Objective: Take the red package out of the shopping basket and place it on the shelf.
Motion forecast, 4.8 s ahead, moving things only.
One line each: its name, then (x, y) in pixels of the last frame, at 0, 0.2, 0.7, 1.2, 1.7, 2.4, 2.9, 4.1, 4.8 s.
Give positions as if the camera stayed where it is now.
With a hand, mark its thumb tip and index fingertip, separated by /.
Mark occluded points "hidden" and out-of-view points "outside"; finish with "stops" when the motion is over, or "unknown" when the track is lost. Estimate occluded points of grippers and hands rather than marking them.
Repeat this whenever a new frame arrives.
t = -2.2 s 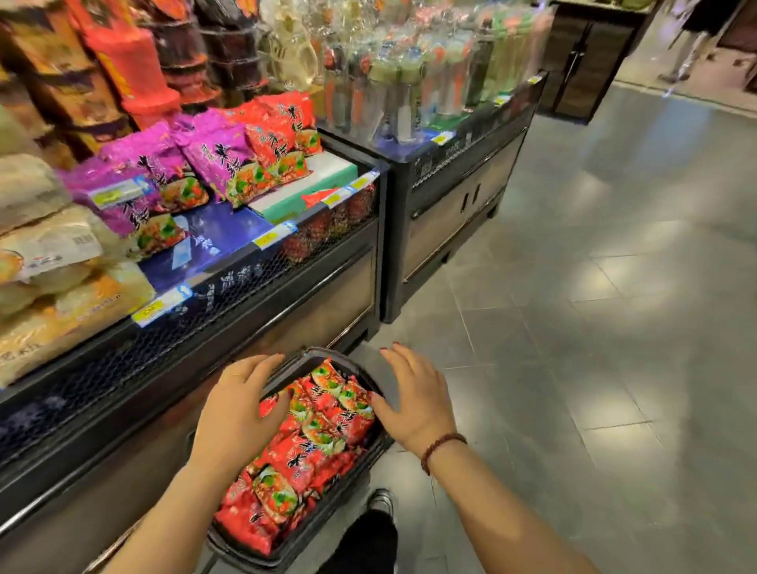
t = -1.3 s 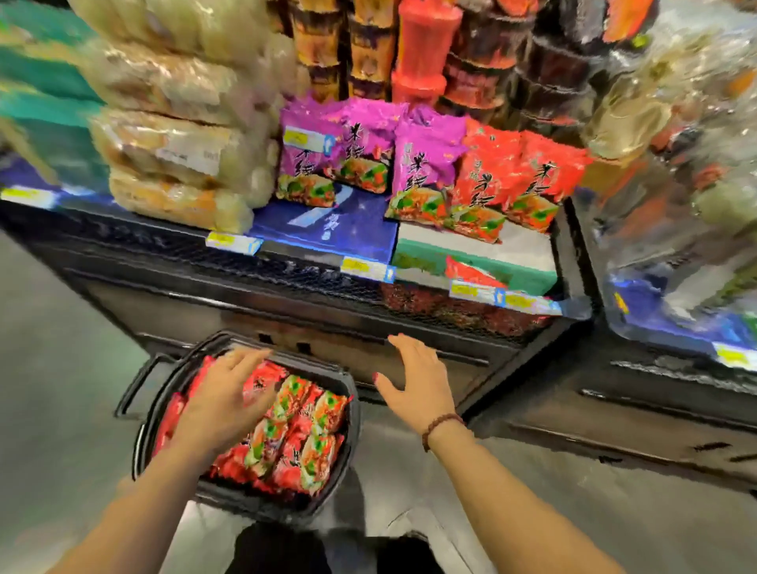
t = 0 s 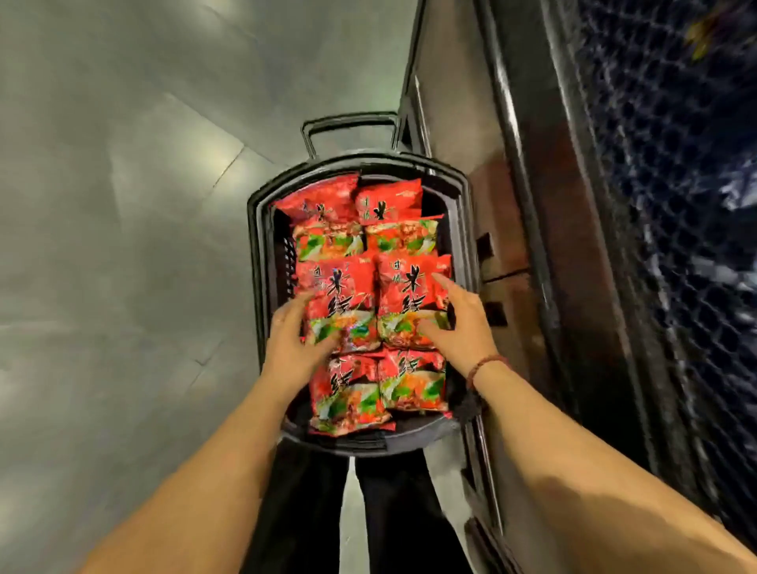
red rice noodle packet: (338, 303) (338, 300) (337, 302) (279, 334) hidden hidden hidden hidden hidden
red rice noodle packet: (413, 298) (412, 296) (416, 301) (546, 429) hidden hidden hidden hidden hidden
left hand: (338, 338)/(317, 293) (347, 333)/(325, 291) (343, 335)/(328, 283) (206, 524)/(239, 262) unknown
right hand: (420, 323)/(432, 276) (414, 325)/(426, 280) (415, 327)/(423, 281) (496, 519)/(652, 454) unknown

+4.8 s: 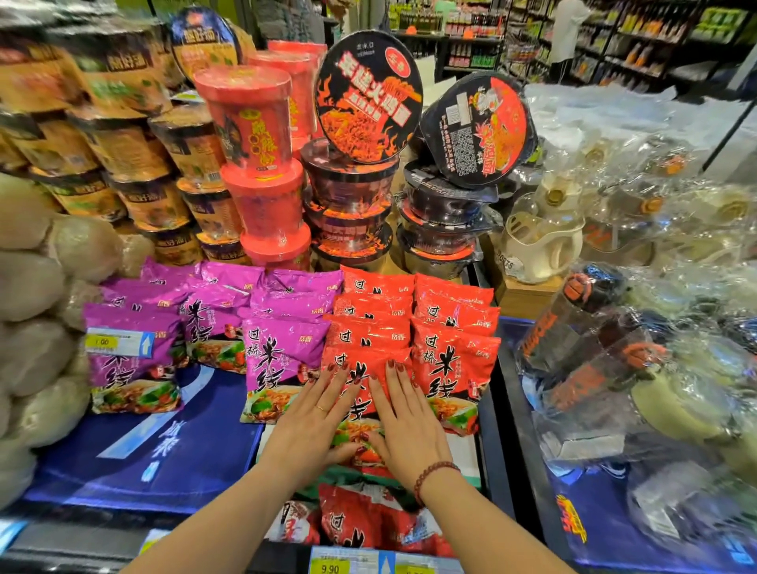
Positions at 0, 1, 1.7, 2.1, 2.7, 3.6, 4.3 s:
red rice noodle packet: (364, 396) (363, 375) stops
red rice noodle packet: hidden hidden outside outside outside outside (319, 476)
red rice noodle packet: hidden hidden outside outside outside outside (447, 451)
left hand: (362, 436)/(353, 373) outside outside outside outside outside (305, 495)/(282, 444)
right hand: (362, 441)/(381, 366) outside outside outside outside outside (451, 441)/(438, 397)

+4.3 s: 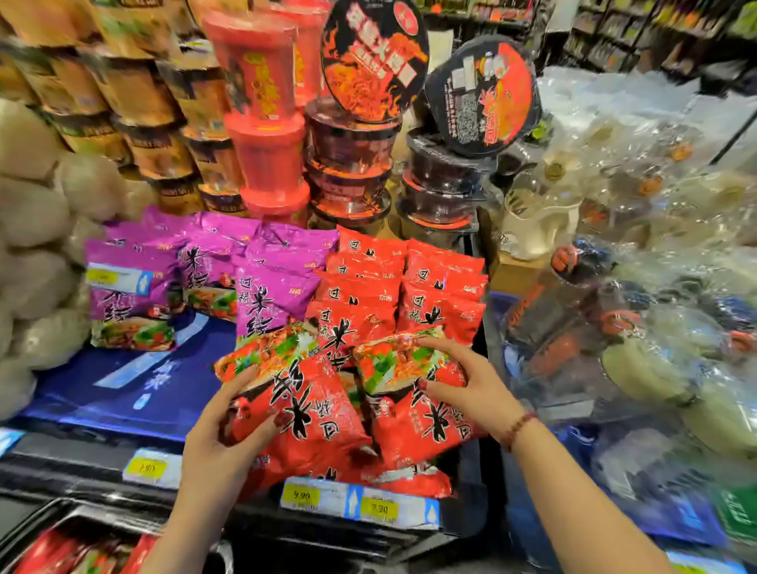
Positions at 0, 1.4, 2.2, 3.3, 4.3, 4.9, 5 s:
red rice noodle packet: (292, 400) (310, 361) (317, 361) (308, 434) (411, 417) stops
red rice noodle packet: (416, 393) (432, 375) (421, 363) (435, 341) stops
left hand: (281, 424)/(262, 374) (297, 384)/(288, 331) (310, 380)/(299, 328) (294, 422)/(333, 365) (387, 442)/(400, 383) (391, 460)/(404, 388) (391, 457)/(401, 387)
right hand: (423, 389)/(415, 347) (460, 377)/(468, 375) (447, 353)/(455, 312) (343, 360)/(349, 322) (430, 446)/(480, 396) (398, 455)/(439, 392) (399, 457)/(446, 391)

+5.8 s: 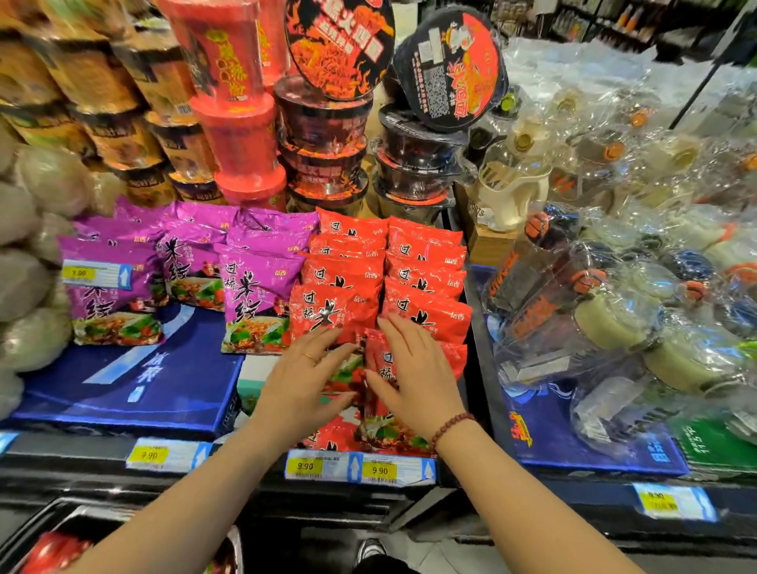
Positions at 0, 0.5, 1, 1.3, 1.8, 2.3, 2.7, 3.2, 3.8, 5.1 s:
red rice noodle packet: hidden hidden outside outside outside outside outside outside outside (335, 390)
red rice noodle packet: hidden hidden outside outside outside outside outside outside (168, 433) (434, 389)
left hand: (354, 394)/(351, 344) outside outside outside outside outside outside outside outside (343, 425)/(335, 350)
right hand: (366, 370)/(378, 319) (97, 464)/(93, 409) outside outside outside/(37, 573) outside/(33, 564) outside/(23, 571) outside (195, 448)/(195, 370) (435, 411)/(464, 357)

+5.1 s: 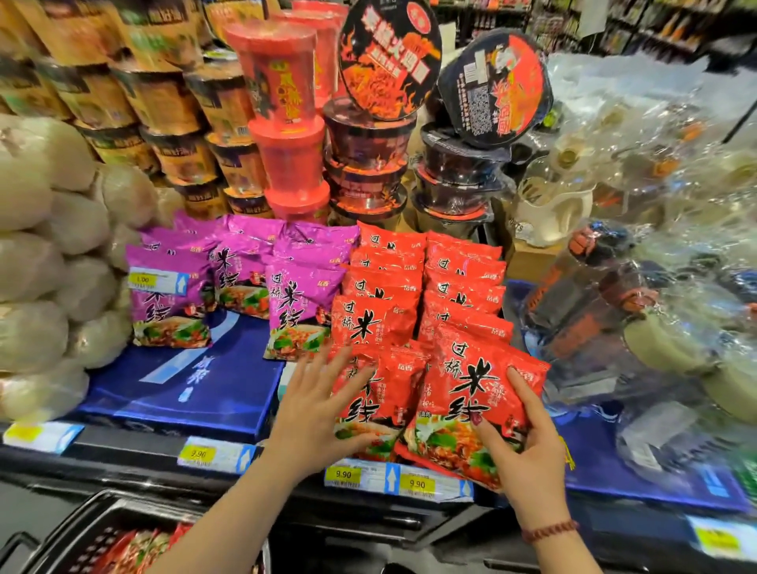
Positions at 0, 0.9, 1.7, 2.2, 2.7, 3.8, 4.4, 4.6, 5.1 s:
red rice noodle packet: (473, 402) (449, 198) (400, 195) (398, 196) (401, 180) stops
left hand: (379, 435)/(373, 360) (364, 365)/(366, 335) (377, 366)/(372, 333) (385, 326)/(378, 293) (332, 333)/(326, 308) outside outside outside outside
right hand: (472, 425)/(504, 371) (447, 213)/(470, 166) (384, 226)/(388, 183) (374, 232)/(375, 187) (349, 259)/(349, 226) outside outside/(198, 573) outside/(199, 572) outside

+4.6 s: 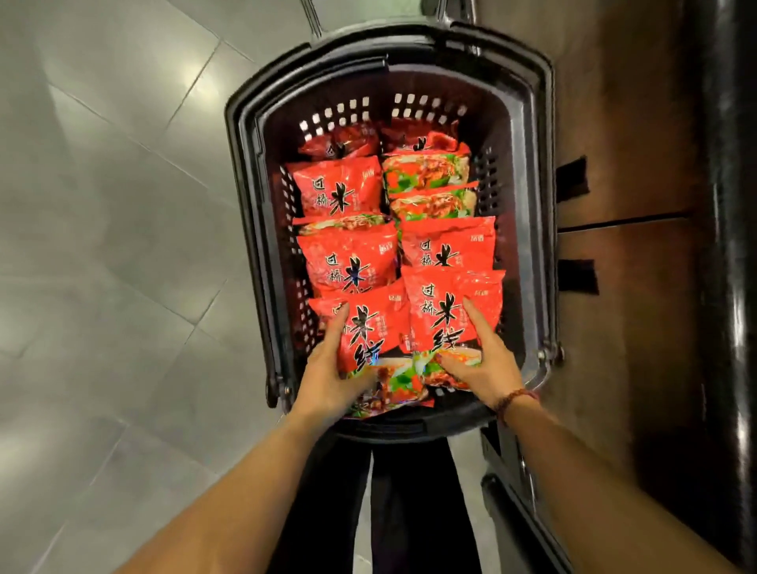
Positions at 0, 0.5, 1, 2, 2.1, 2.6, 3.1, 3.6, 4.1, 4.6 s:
red rice noodle packet: (369, 347) (375, 378) hidden hidden hidden hidden hidden hidden hidden hidden
red rice noodle packet: (452, 325) (494, 358) hidden hidden hidden hidden hidden hidden hidden hidden
left hand: (377, 374)/(350, 308) (371, 409)/(372, 315) unknown
right hand: (438, 359)/(463, 298) (463, 397)/(512, 322) unknown

